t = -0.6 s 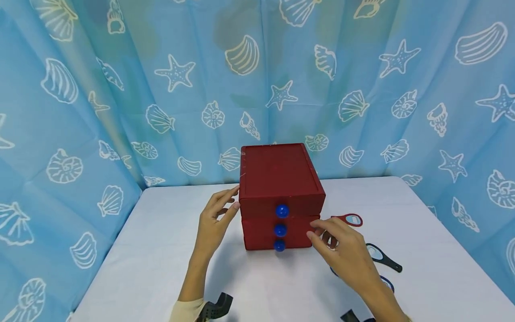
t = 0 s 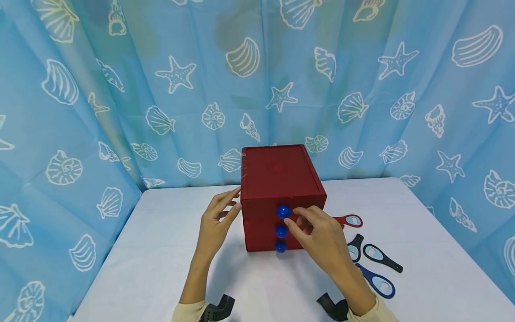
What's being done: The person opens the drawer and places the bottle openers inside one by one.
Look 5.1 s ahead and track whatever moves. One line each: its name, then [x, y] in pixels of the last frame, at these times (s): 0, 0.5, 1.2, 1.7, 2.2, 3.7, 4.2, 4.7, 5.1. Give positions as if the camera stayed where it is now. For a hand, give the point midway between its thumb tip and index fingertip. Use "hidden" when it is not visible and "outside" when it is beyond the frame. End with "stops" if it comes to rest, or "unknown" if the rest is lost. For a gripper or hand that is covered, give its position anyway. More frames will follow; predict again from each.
red top drawer with blue knob: [283, 207] [284, 207] [283, 208] [285, 213] [286, 217] [289, 229] [289, 233] stops
right hand: [292, 218] [288, 220] [287, 219] [289, 226] [289, 233] [293, 251] [293, 257] [342, 272] [367, 282]

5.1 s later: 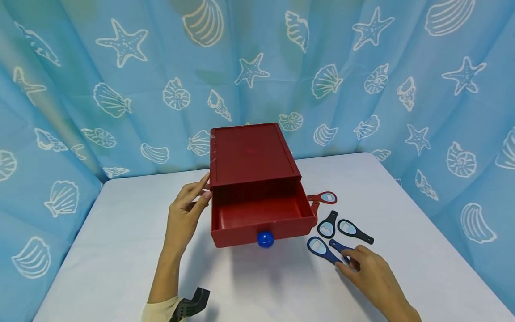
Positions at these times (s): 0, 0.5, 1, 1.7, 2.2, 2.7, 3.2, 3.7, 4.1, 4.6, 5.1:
blue bottle opener: [323, 251] [325, 252] [327, 251] [340, 236] [348, 227] [349, 216] [343, 209] [329, 205] [315, 201] [299, 200] [287, 197]
right hand: [339, 259] [338, 262] [342, 259] [356, 246] [363, 238] [366, 229] [362, 222] [350, 218] [337, 215] [320, 210] [310, 210]

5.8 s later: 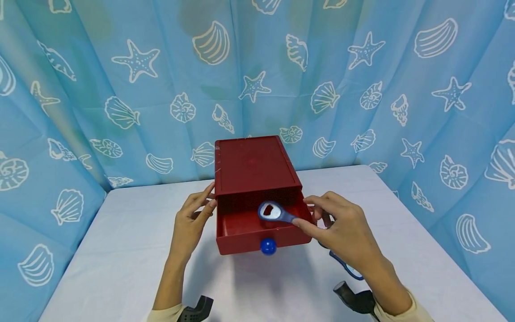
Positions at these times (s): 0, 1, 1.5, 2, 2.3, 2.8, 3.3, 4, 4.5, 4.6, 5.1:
blue bottle opener: [347, 267] [347, 267] [347, 267] [347, 267] [347, 267] [344, 257] [345, 256] [347, 249] [350, 242] [350, 240] [351, 232]
right hand: [303, 214] [328, 226] [338, 237] [340, 244] [340, 249] [338, 253] [342, 256] [345, 250] [347, 243] [347, 241] [349, 234]

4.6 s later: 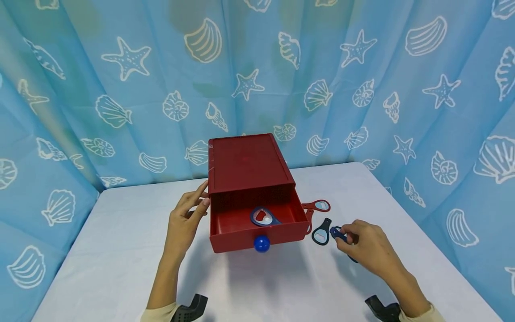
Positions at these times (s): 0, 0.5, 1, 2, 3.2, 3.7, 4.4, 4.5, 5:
blue bottle opener: [342, 236] [343, 228] [342, 223] [331, 212] [307, 196] [292, 190] [263, 222] stops
right hand: [340, 237] [341, 230] [340, 225] [331, 215] [306, 200] [292, 194] [299, 207] [304, 212] [312, 222]

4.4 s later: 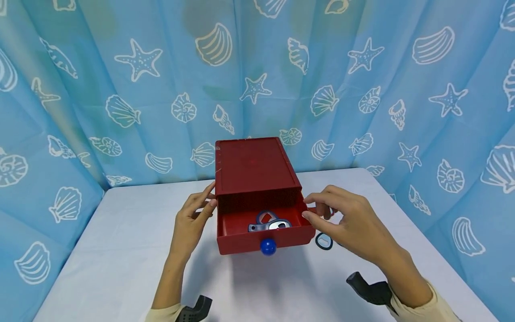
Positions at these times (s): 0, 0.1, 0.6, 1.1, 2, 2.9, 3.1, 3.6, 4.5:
red top drawer with blue knob: [265, 227] [265, 227] [265, 227] [265, 224] [261, 213] [260, 207] [260, 206] [259, 202] [260, 201]
right hand: [307, 210] [311, 215] [319, 225] [317, 219] [311, 206] [307, 197] [307, 196] [304, 192] [304, 193]

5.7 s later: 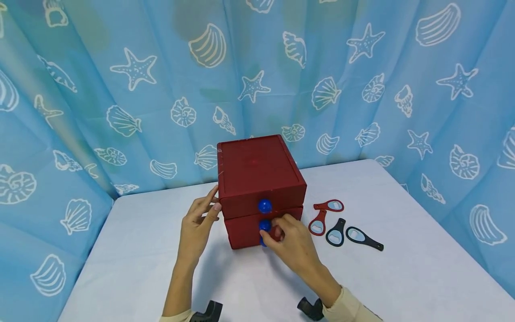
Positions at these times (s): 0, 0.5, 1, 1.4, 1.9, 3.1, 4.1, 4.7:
red middle drawer with blue knob: [263, 222] [266, 231] [268, 240] stops
black bottle opener: [364, 238] [364, 238] [364, 238] [364, 238] [364, 238] [365, 239] [363, 231] [341, 229]
right hand: [271, 231] [274, 244] [277, 257] [284, 264] [361, 241] [376, 247] [374, 240] [354, 237]

